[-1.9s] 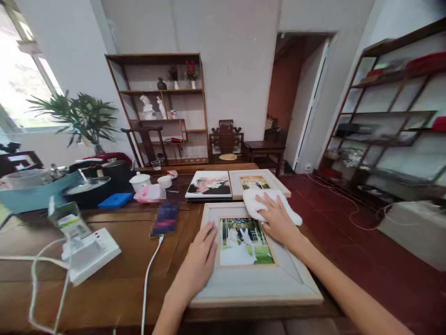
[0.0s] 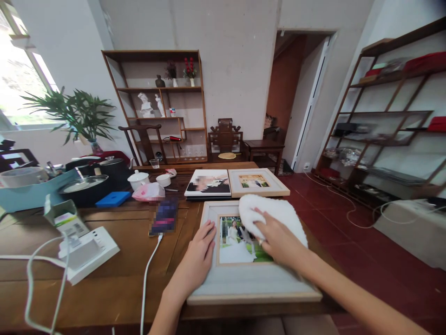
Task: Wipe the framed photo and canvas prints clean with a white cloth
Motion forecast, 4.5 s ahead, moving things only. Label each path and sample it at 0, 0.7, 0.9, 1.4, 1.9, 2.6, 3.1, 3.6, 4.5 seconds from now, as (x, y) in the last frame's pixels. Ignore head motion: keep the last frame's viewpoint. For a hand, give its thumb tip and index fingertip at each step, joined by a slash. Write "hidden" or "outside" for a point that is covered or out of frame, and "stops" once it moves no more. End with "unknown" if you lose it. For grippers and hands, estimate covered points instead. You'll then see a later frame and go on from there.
white fluffy cloth: (272, 220) (276, 273) (265, 233) (259, 219) (264, 257) (256, 232) (256, 239) (248, 206) (248, 213)
right hand: (266, 239)/(252, 226) (274, 316)/(247, 305) (252, 257)/(242, 248) (256, 240)/(240, 239) (255, 293)/(237, 274) (264, 257)/(240, 256) (262, 269)/(237, 262) (248, 224)/(232, 221) (241, 236)/(228, 227)

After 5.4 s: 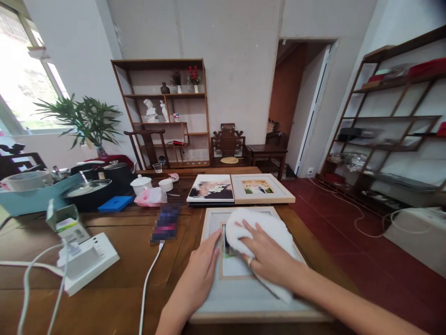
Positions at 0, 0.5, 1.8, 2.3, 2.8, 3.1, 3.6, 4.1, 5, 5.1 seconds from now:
white fluffy cloth: (259, 242) (243, 248) (270, 176) (252, 213) (271, 213) (274, 215) (294, 256) (277, 218) (280, 230) (274, 220)
left hand: (218, 252)/(222, 231) (212, 245)/(210, 224) (221, 252)/(227, 239) stops
right hand: (247, 255)/(235, 242) (234, 289)/(220, 279) (263, 195)/(250, 194) (260, 229)/(244, 234) (282, 232)/(264, 225) (278, 236)/(260, 229) (315, 292)/(282, 283) (282, 238)/(264, 228) (282, 247)/(262, 234) (275, 235)/(257, 224)

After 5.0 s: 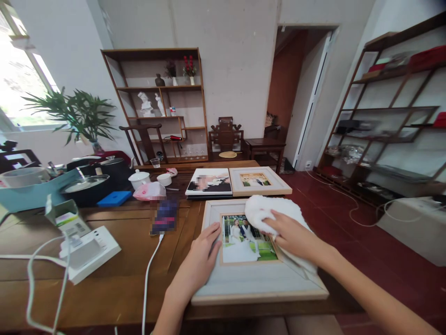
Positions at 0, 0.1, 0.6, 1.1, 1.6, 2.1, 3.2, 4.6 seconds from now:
white fluffy cloth: (276, 220) (270, 210) (289, 265) (267, 205) (288, 270) (266, 197) (259, 207) (271, 269)
right hand: (278, 235)/(259, 224) (272, 224)/(254, 215) (305, 305)/(268, 292) (267, 222)/(250, 214) (311, 316)/(273, 310) (276, 215)/(251, 212) (262, 226)/(243, 220) (289, 310)/(253, 297)

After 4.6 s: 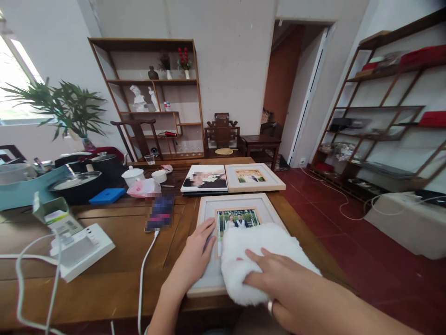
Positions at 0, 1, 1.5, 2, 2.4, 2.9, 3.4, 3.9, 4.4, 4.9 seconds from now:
white fluffy cloth: (263, 261) (255, 245) (244, 203) (250, 246) (240, 200) (254, 253) (231, 213) (286, 243) (289, 240) (265, 162)
left hand: (215, 235)/(219, 222) (214, 236)/(220, 223) (213, 236)/(220, 222) (213, 237)/(221, 223) (214, 236)/(217, 220) (214, 236)/(220, 223) (210, 230)/(208, 207) (213, 234)/(214, 218) (218, 238)/(225, 225) (220, 238)/(221, 220)
right hand: (280, 298)/(246, 288) (268, 275)/(239, 271) (247, 219)/(231, 222) (272, 270)/(236, 269) (242, 213)/(226, 212) (264, 291)/(243, 294) (226, 239)/(211, 235) (302, 279)/(275, 284) (316, 277)/(293, 275) (270, 186)/(254, 175)

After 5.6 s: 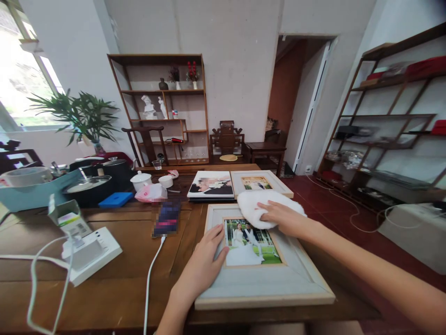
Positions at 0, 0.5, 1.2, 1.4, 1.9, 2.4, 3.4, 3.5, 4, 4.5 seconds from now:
white fluffy cloth: (267, 207) (271, 206) (275, 209) (282, 218) (290, 237) (280, 218) (281, 232) (288, 244) (273, 215) (284, 250)
left hand: (227, 247)/(229, 228) (227, 248)/(230, 231) (226, 237)/(229, 225) (226, 236)/(227, 223) stops
right hand: (282, 220)/(262, 223) (287, 228)/(267, 219) (285, 231)/(264, 223) (294, 244)/(271, 237) (294, 269)/(267, 249) (281, 238)/(262, 229) (283, 253)/(265, 251) (292, 271)/(274, 270) (276, 236)/(256, 222) (303, 284)/(281, 289)

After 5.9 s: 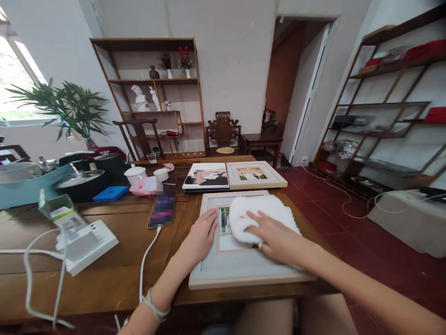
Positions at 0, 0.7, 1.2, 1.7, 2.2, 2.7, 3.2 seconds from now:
white fluffy cloth: (261, 219) (276, 249) (253, 204) (259, 232) (258, 220) (251, 200) (262, 259)
right hand: (266, 244)/(242, 233) (290, 279)/(268, 284) (261, 222)/(241, 216) (264, 259)/(240, 256) (266, 246)/(239, 237) (256, 218)/(236, 216) (277, 293)/(245, 296)

